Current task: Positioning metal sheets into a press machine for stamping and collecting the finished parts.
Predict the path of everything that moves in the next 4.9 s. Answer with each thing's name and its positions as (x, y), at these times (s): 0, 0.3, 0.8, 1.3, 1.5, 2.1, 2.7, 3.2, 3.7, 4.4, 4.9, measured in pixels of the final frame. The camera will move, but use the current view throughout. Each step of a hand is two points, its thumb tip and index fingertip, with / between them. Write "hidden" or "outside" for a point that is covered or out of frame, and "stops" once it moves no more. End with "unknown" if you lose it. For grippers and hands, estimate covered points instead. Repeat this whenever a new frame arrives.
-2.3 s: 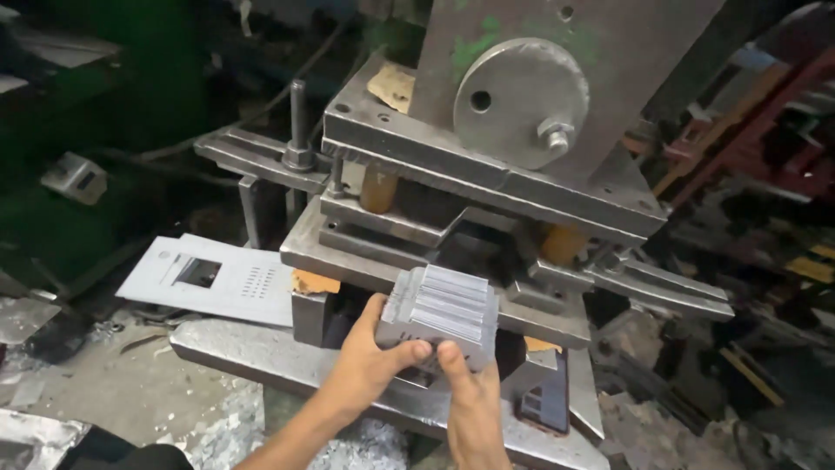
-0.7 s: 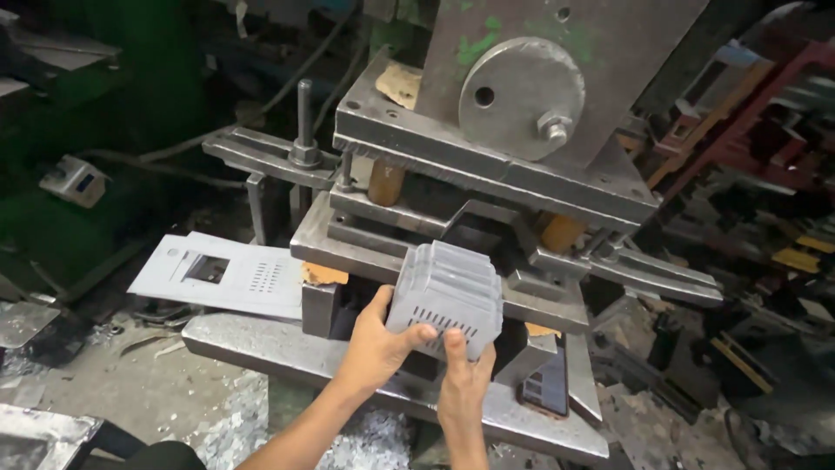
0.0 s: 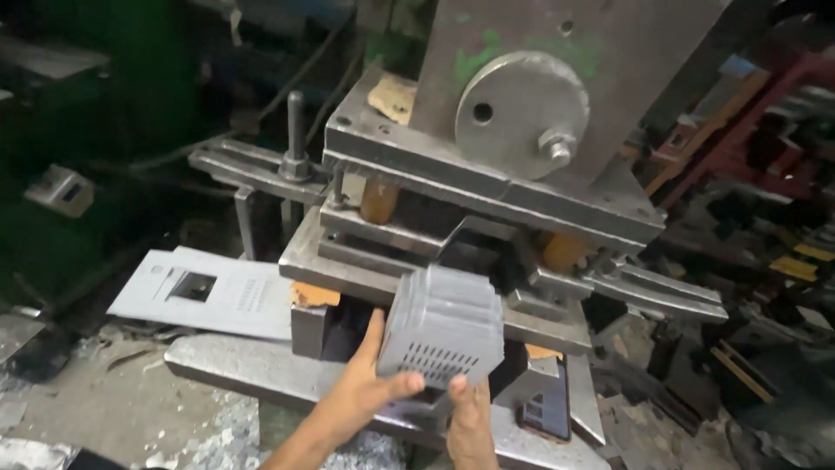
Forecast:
stack of notched slotted metal plates: (444, 329) (448, 335) (414, 384) (406, 390) (407, 398) (410, 391) (411, 388) (412, 389) stops
left hand: (420, 376)/(387, 315) (425, 373)/(412, 325) (403, 385)/(395, 370) (385, 365)/(387, 396) (387, 387)/(394, 401) (362, 358)/(342, 343) (388, 315)/(425, 338) (377, 321)/(417, 341) (402, 346)/(392, 320) outside/(411, 444) outside/(408, 444)
right hand: (462, 383)/(455, 340) (444, 382)/(454, 345) (434, 375)/(444, 344) (427, 374)/(422, 387) (433, 380)/(418, 402) (463, 390)/(476, 391) (467, 345)/(413, 347) (478, 353)/(427, 348) (479, 373)/(444, 358) outside/(457, 466) (475, 450)/(444, 452)

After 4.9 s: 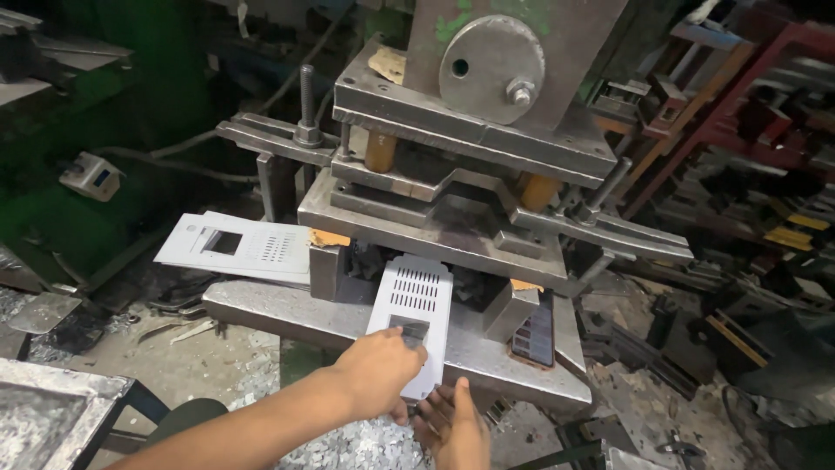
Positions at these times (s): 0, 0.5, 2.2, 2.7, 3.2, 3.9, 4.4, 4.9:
stack of notched slotted metal plates: (412, 324) (408, 329) outside outside outside outside outside outside
left hand: (397, 423)/(405, 367) (368, 305)/(351, 297) (549, 451)/(506, 463) outside outside/(613, 467) outside/(622, 459) outside/(627, 459) outside/(622, 445)
right hand: (467, 383)/(440, 390) (460, 325)/(420, 331) outside/(497, 469) unknown

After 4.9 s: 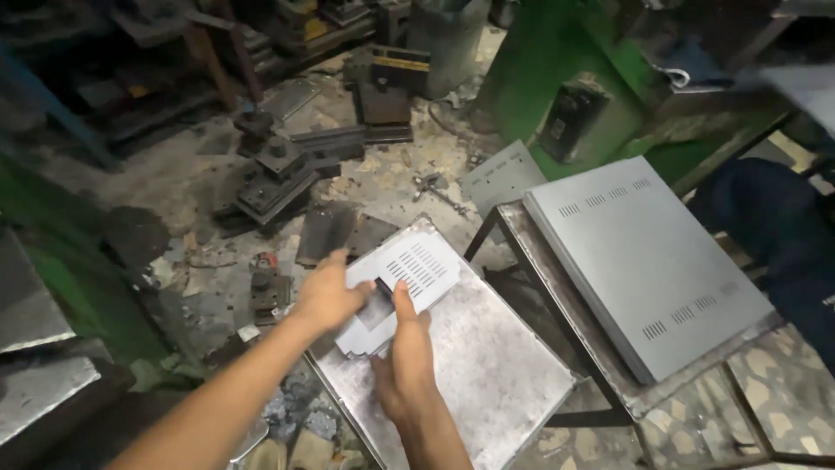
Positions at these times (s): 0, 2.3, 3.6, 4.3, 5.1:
right hand: (406, 287)/(392, 278) outside outside outside outside

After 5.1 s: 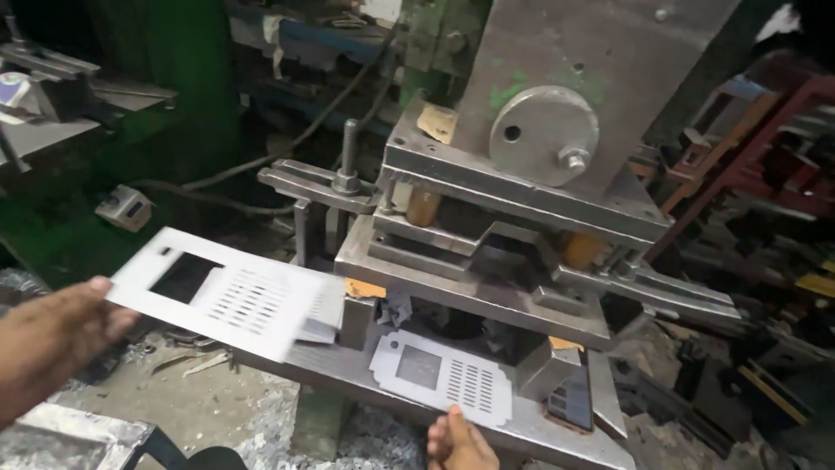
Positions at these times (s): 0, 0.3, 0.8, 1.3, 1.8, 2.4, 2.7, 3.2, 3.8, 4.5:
slotted metal sheet with square window: (215, 291) (457, 314) (514, 252) (516, 254) (515, 254) (516, 258) (518, 257) (512, 255) (450, 383) (447, 395)
slotted metal sheet with square window: hidden (266, 306) (266, 306) (266, 306) (264, 305) (257, 313) (238, 310) (201, 332) (335, 316) (507, 264)
left hand: (95, 278)/(118, 295) (349, 298)/(371, 305) (338, 359)/(352, 368) (156, 315)/(177, 336) (176, 312)/(186, 329) (174, 316)/(179, 331) (143, 315)/(149, 330) (98, 365)/(106, 367) (217, 317)/(238, 329) (268, 388)/(285, 386)
right hand: (454, 408)/(447, 421) (470, 369)/(461, 357) (494, 268)/(478, 273) (499, 275)/(491, 265) (497, 275)/(490, 265) (499, 276)/(491, 270) (497, 275)/(490, 269) (497, 271)/(490, 263) (447, 426)/(436, 427) (490, 285)/(477, 287)

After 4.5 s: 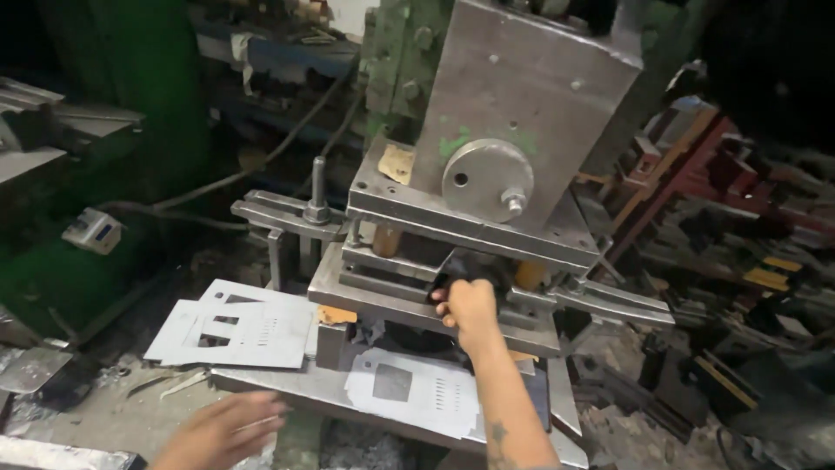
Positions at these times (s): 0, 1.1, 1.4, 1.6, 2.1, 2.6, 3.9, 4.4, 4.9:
slotted metal sheet with square window: (470, 269) (473, 286) (467, 290) (467, 294) (419, 411) (416, 402) stops
slotted metal sheet with square window: (230, 333) (207, 346) (183, 356) (175, 336) (402, 346) (471, 282) (466, 284) (472, 285) (476, 292)
left hand: (242, 402)/(260, 399) (118, 366)/(128, 374) (86, 384)/(93, 385) (71, 364)/(83, 369) (305, 337)/(320, 342) (333, 342)/(347, 343) unknown
right hand: (456, 290)/(443, 292) (457, 298)/(449, 292) (458, 294)/(454, 287) (456, 311)/(449, 311) (436, 426)/(423, 429) (459, 299)/(448, 299) (460, 300)/(452, 294) (462, 306)/(456, 298) (465, 311)/(458, 303)

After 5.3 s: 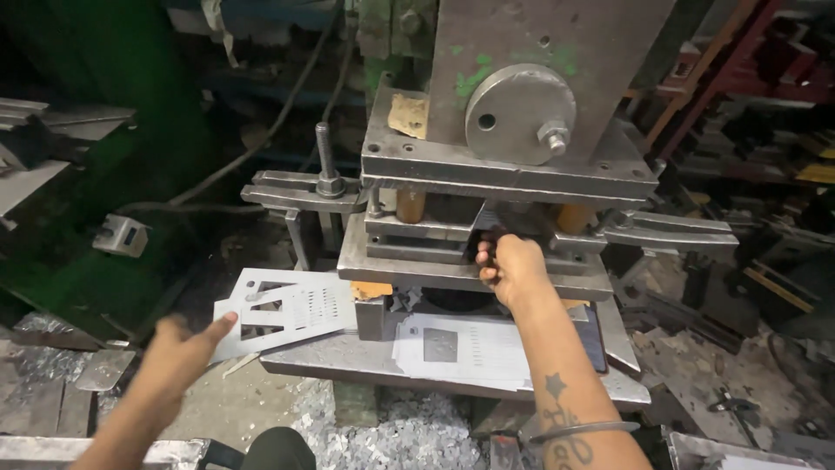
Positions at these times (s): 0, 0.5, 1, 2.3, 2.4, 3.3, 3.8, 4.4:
slotted metal sheet with square window: (511, 225) (512, 223) (511, 230) (467, 345) (467, 345) (467, 345) (467, 345) hidden
slotted metal sheet with square window: (282, 317) (283, 307) (281, 306) (497, 254) (503, 241) (514, 225) (513, 222) (460, 344)
slotted metal sheet with square window: hidden hidden hidden (299, 296) (299, 296) (295, 296) (273, 304) (284, 325)
left hand: (232, 317)/(181, 321) (220, 343)/(222, 334) (213, 342)/(221, 341) (413, 275)/(424, 275) (414, 274)/(426, 273) (238, 307)/(228, 318) (201, 327)/(201, 334) (191, 356)/(210, 355)
right hand: (498, 242)/(488, 240) (497, 246)/(488, 241) (498, 246)/(488, 240) (499, 274)/(482, 273) (499, 250)/(482, 257) (496, 244)/(487, 239) (495, 234)/(488, 233) (477, 367)/(469, 385)

